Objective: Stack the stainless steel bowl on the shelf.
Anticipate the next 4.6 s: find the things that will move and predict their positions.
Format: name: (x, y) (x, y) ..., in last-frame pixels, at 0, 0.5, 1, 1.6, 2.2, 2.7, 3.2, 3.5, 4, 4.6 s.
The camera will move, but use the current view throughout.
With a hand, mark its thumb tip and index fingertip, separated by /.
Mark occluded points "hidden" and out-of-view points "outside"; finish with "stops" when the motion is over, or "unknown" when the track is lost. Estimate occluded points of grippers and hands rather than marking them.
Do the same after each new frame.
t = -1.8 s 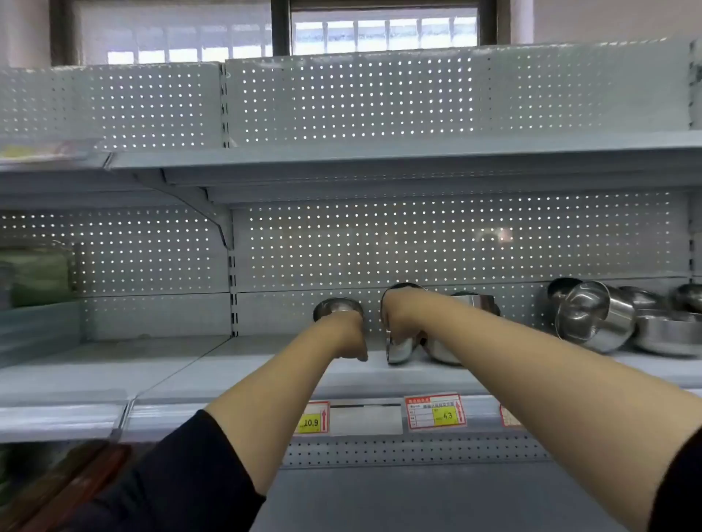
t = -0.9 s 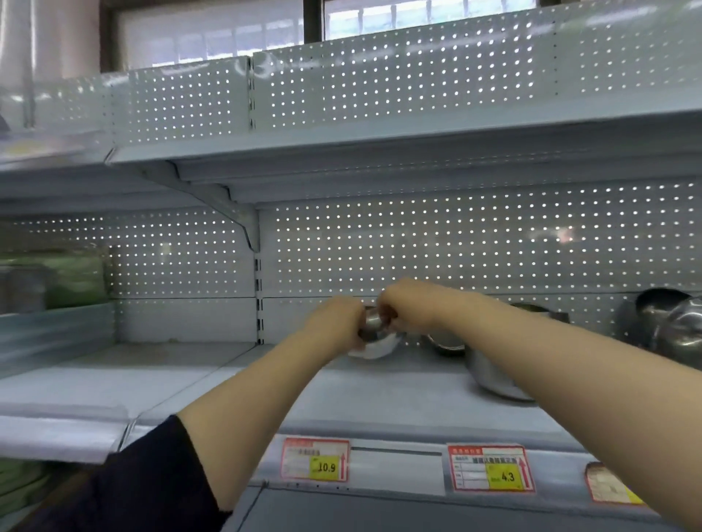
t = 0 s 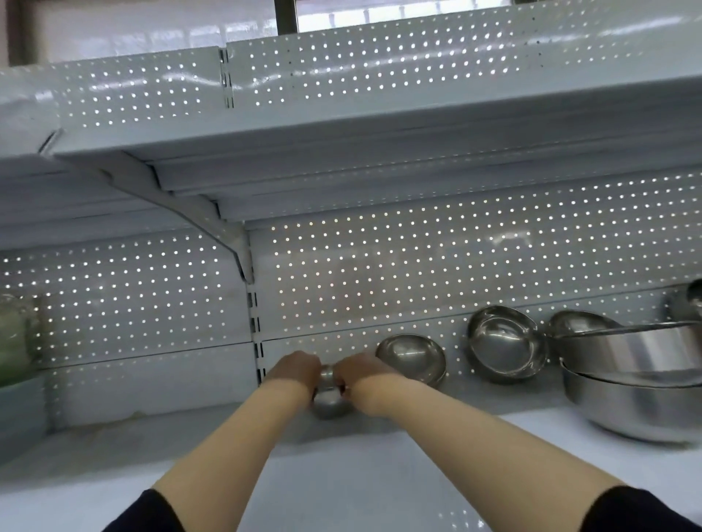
shallow stainless steel bowl: (411, 361) (408, 364) (409, 363) (410, 368) (359, 414) (312, 440) (305, 439) stops
stack of two deep steel bowls: (638, 381) (638, 381) (638, 381) (638, 381) (638, 381) (638, 381) (638, 381) (638, 381) (641, 380) (619, 377)
left hand: (306, 396)/(307, 384) (371, 365)/(376, 346) (383, 387)/(393, 388) (393, 389)/(394, 388) (347, 429)/(337, 429) (292, 455)/(289, 457) (354, 401)/(354, 377) (553, 344)/(540, 332) (622, 349)/(608, 339) (597, 362)/(580, 348)
right hand: (354, 383)/(345, 379) (421, 350)/(409, 339) (448, 379)/(428, 375) (433, 380)/(432, 382) (377, 410)/(380, 404) (325, 431)/(331, 424) (375, 401)/(361, 379) (558, 307)/(548, 301) outside/(697, 335) outside/(694, 354)

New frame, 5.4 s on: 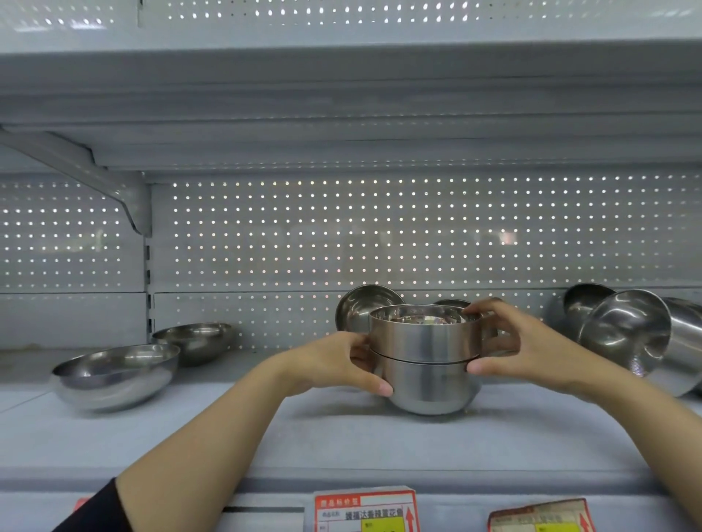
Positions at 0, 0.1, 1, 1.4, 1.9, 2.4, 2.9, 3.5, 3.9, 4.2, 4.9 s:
stack of two deep steel bowls: (426, 360) (426, 359) (405, 354) (291, 305) (287, 326) (292, 329) (293, 328) (291, 321) stops
deep stainless steel bowl: (364, 308) (364, 308) (364, 308) (364, 308) (364, 308) (364, 308) (364, 308) (373, 321) (374, 320) (379, 323) (281, 362)
left hand: (388, 394)/(394, 359) (387, 394)/(392, 361) (368, 407)/(374, 359) (258, 353)/(268, 321) (250, 361)/(260, 332) (252, 347)/(258, 338) (286, 368)/(274, 341) (313, 328)/(316, 324) (366, 344)/(365, 344) (347, 347)/(359, 343) (244, 366)/(261, 356)
right hand: (471, 375)/(459, 317) (472, 374)/(458, 315) (442, 363)/(441, 316) (312, 306)/(317, 274) (306, 330)/(314, 305) (296, 323)/(320, 307) (295, 316)/(317, 304) (395, 306)/(377, 305) (411, 341)/(391, 341) (403, 343)/(400, 344) (293, 354)/(297, 350)

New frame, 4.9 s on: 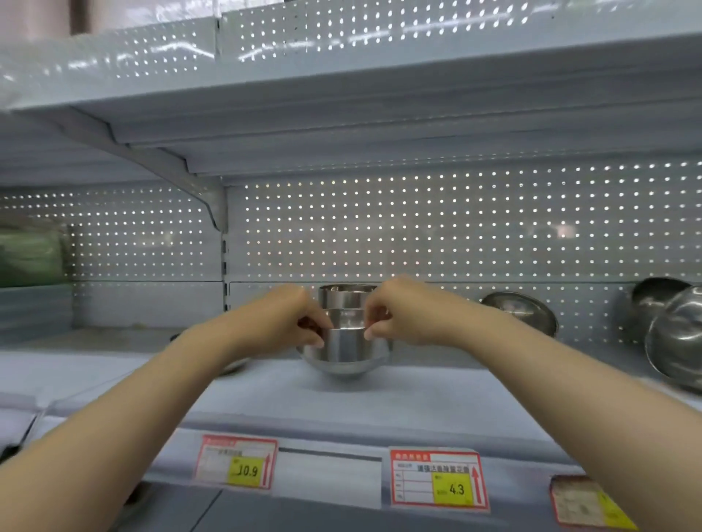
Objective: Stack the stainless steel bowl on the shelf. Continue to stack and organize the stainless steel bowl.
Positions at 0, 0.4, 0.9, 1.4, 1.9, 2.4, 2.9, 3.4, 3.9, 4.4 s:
deep stainless steel bowl: (347, 343) (319, 352) (311, 353) stops
shallow stainless steel bowl: (520, 315) (520, 315) (523, 320) (511, 320) (483, 326) (442, 331) (442, 332) (420, 326) stops
deep stainless steel bowl: (677, 338) (677, 338) (677, 338) (677, 338) (677, 338) (677, 338) (677, 338) (677, 338) outside (657, 337)
left hand: (322, 342)/(335, 335) (276, 351)/(293, 355) (478, 302)/(480, 292) (484, 345)/(490, 336) (465, 313)/(463, 302) (427, 313)/(421, 299) (428, 318)/(424, 303) (475, 313)/(474, 301) outside/(699, 358) (624, 335)/(624, 338)
right hand: (362, 333)/(366, 331) (326, 344)/(331, 342) (513, 307)/(503, 306) (543, 340)/(523, 335) (503, 325)/(499, 330) (460, 319)/(454, 325) (463, 324)/(454, 328) (509, 300)/(499, 294) outside (672, 341)/(670, 332)

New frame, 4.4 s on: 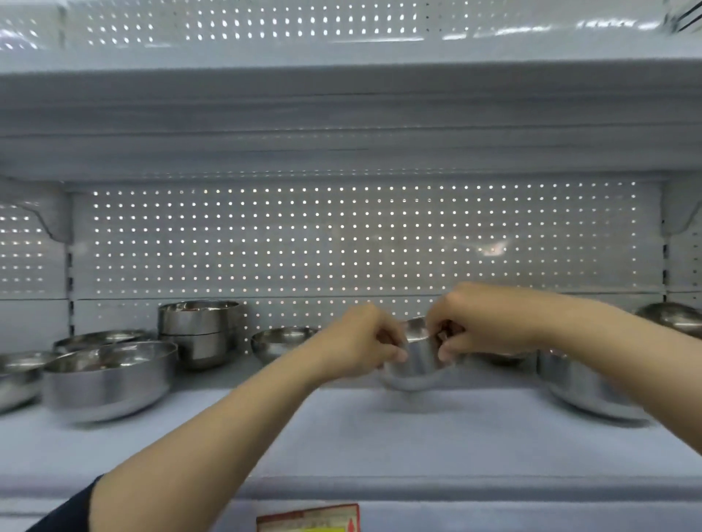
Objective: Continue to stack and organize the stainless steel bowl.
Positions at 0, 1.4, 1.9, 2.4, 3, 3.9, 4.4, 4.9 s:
deep stainless steel bowl: (415, 355) (238, 378) stops
deep stainless steel bowl: (595, 384) (603, 378) (620, 382) (572, 359) (382, 332) (381, 340) stops
deep stainless steel bowl: (505, 354) (505, 354) (505, 354) (505, 354) (505, 354) (505, 354) (519, 322) (507, 325)
left hand: (404, 352)/(406, 355) (500, 369)/(508, 354) (591, 393)/(573, 378) (543, 368)/(534, 355) (367, 341)/(364, 334) (393, 321)/(401, 303) (504, 317)/(501, 311) (481, 353)/(492, 344)
right hand: (440, 358)/(441, 349) (630, 380)/(598, 372) (670, 390)/(673, 395) (615, 371)/(620, 369) (394, 336)/(407, 336) (419, 305)/(417, 294) (540, 320)/(529, 322) (539, 355)/(515, 349)

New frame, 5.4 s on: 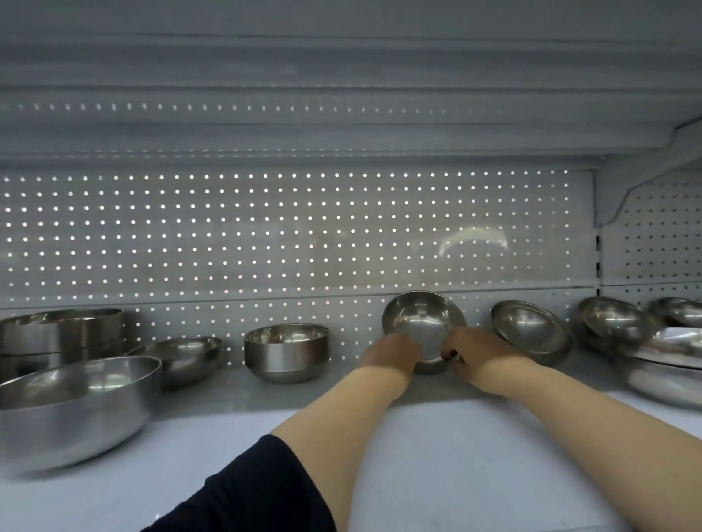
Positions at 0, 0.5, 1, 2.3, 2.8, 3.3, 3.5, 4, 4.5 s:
deep stainless steel bowl: (423, 330) (395, 349) (260, 381) (235, 395) stops
stack of two shallow steel bowls: (665, 365) (665, 365) (665, 365) (665, 365) (691, 368) (700, 369) (699, 369) outside (498, 329)
left hand: (394, 357)/(407, 348) (377, 346)/(370, 336) (235, 383)/(227, 388) (604, 338)/(586, 315) (692, 346)/(671, 321) (680, 359)/(679, 361) (676, 361)/(665, 355) (662, 380)/(652, 367) (468, 343)/(458, 333)
right hand: (458, 358)/(443, 360) (411, 357)/(414, 362) (266, 384)/(272, 377) (678, 304)/(654, 289) outside outside outside outside (528, 342)/(510, 325)

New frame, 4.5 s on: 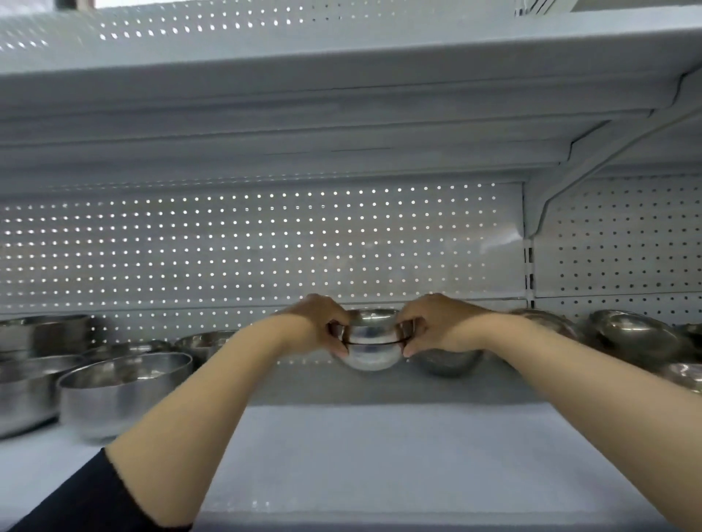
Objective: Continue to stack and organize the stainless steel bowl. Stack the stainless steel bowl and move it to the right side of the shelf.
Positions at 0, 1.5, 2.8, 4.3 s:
stack of two shallow steel bowls: (372, 339) (314, 346) stops
shallow stainless steel bowl: (448, 356) (442, 342) (298, 391) (289, 397)
left hand: (346, 352)/(338, 343) (413, 357)/(415, 351) (266, 404)/(272, 402) (544, 424)/(536, 408)
right hand: (401, 352)/(395, 336) (478, 367)/(455, 357) (330, 388)/(327, 391) (576, 436)/(559, 421)

